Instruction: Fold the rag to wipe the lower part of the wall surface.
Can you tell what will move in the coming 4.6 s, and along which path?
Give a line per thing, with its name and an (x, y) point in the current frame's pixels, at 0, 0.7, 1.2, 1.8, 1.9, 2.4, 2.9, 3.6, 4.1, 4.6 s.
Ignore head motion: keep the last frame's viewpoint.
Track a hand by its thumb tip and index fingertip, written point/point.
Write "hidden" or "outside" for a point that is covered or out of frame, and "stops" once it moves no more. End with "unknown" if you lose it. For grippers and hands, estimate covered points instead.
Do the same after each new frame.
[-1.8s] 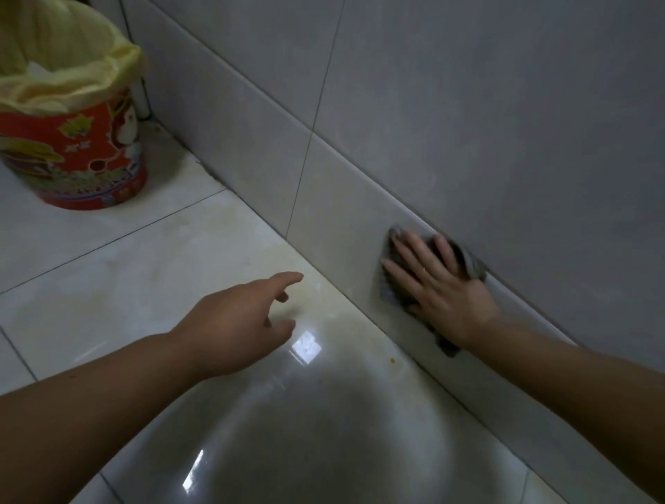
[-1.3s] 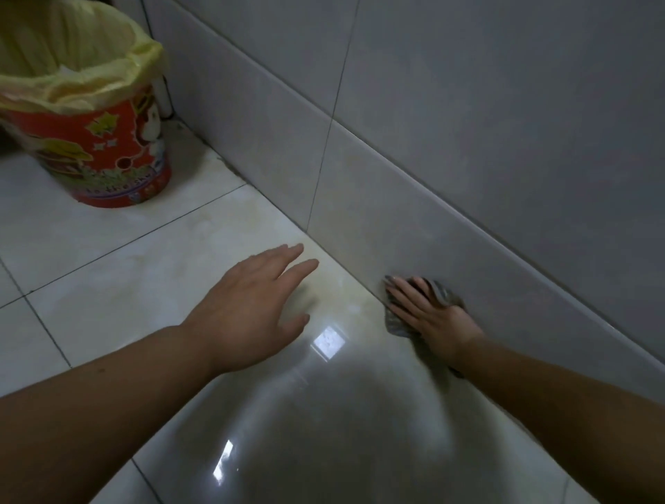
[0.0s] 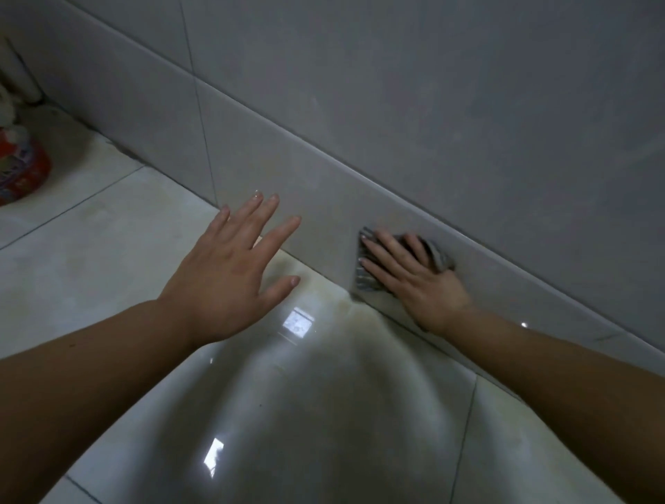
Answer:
gray striped rag: (400, 262) (491, 294) (645, 395) (612, 421) (578, 379) (546, 331) (480, 306) (424, 294) (512, 357) (547, 385)
left hand: (297, 273)/(294, 213) (354, 284)/(355, 219) outside (635, 433)/(635, 276) (552, 368)/(558, 259) (457, 318)/(469, 245) (440, 323)/(453, 260) (422, 314)/(436, 255) (446, 340)/(464, 283) (517, 381)/(533, 321)
right hand: (402, 277)/(371, 253) (506, 315)/(459, 275) outside outside/(658, 413) (640, 386)/(651, 381) (507, 305)/(565, 321) (473, 319)/(456, 287) (414, 305)/(398, 281) (510, 365)/(480, 338) (551, 397)/(524, 369)

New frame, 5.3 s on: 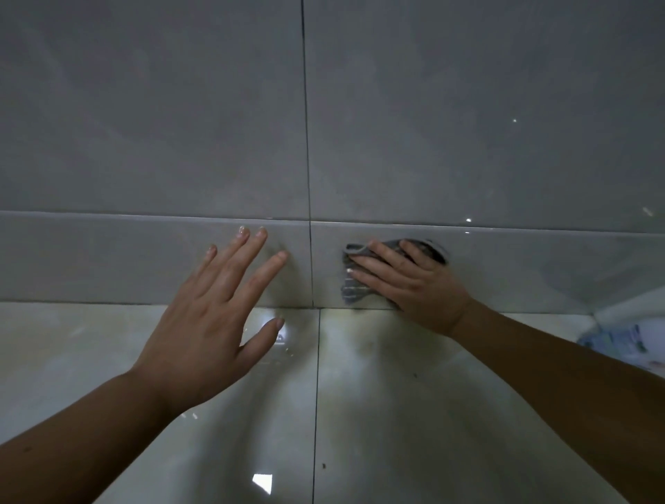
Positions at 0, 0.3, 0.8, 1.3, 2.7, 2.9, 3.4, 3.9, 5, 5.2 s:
gray striped rag: (390, 269) (403, 254) (413, 252) (398, 251) (341, 287) (354, 278) (319, 303) (398, 270) (468, 257) (481, 261)
left hand: (278, 316)/(278, 250) (306, 322)/(307, 257) (358, 325)/(361, 262) (371, 274)/(381, 231) (252, 310)/(256, 252) (245, 310)/(245, 249) (224, 311)/(223, 255) (274, 317)/(275, 258) (388, 296)/(388, 232) (418, 299)/(422, 235)
right hand: (390, 274)/(356, 258) (400, 258)/(369, 235) (411, 244)/(396, 236) (393, 252)/(415, 277) (326, 276)/(315, 305) (337, 262)/(324, 281) (305, 299)/(301, 313) (392, 254)/(377, 275) (473, 243)/(459, 269) (489, 247)/(477, 273)

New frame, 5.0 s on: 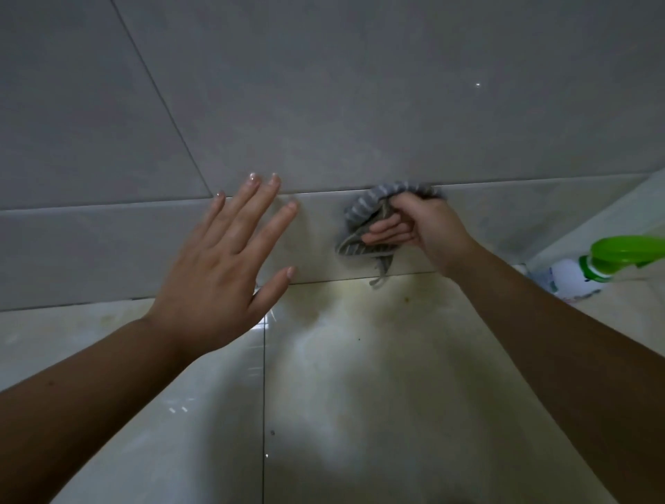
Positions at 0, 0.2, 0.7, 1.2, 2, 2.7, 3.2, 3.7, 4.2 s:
gray striped rag: (380, 219) (395, 222) (434, 220) (474, 221) (597, 184) (507, 254) (435, 264) (299, 264) (432, 248)
left hand: (289, 263)/(284, 200) (319, 263)/(317, 200) (371, 261)/(374, 199) (391, 259)/(393, 201) (431, 246)/(432, 183) (369, 256)/(371, 203) (312, 271)/(313, 216) (267, 272)/(264, 214) (249, 274)/(246, 216)
right hand: (385, 205)/(371, 232) (403, 207)/(392, 234) (446, 210)/(436, 235) (496, 204)/(487, 228) (621, 178)/(618, 188) (496, 252)/(507, 251) (419, 269)/(415, 262) (301, 265)/(297, 261) (430, 240)/(442, 240)

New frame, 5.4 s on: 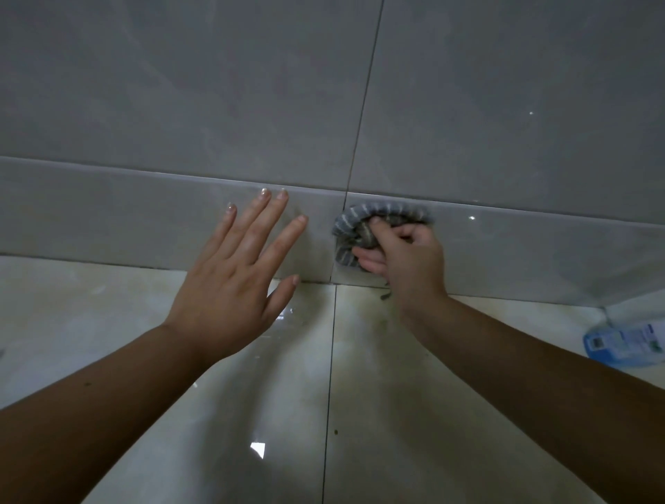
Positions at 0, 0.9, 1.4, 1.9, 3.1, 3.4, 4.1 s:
gray striped rag: (372, 232) (556, 276) (486, 266) (602, 292) (366, 262) (460, 317) (582, 380)
left hand: (293, 271)/(293, 214) (419, 293)/(429, 243) (443, 303)/(454, 254) (426, 298)/(435, 253) (336, 315)/(328, 250) (448, 369)/(445, 274) (550, 372)/(534, 336)
right hand: (371, 224)/(384, 235) (569, 262)/(589, 275) (483, 263)/(497, 269) (581, 293)/(596, 287) (379, 264)/(356, 260) (491, 295)/(446, 296) (604, 349)/(584, 349)

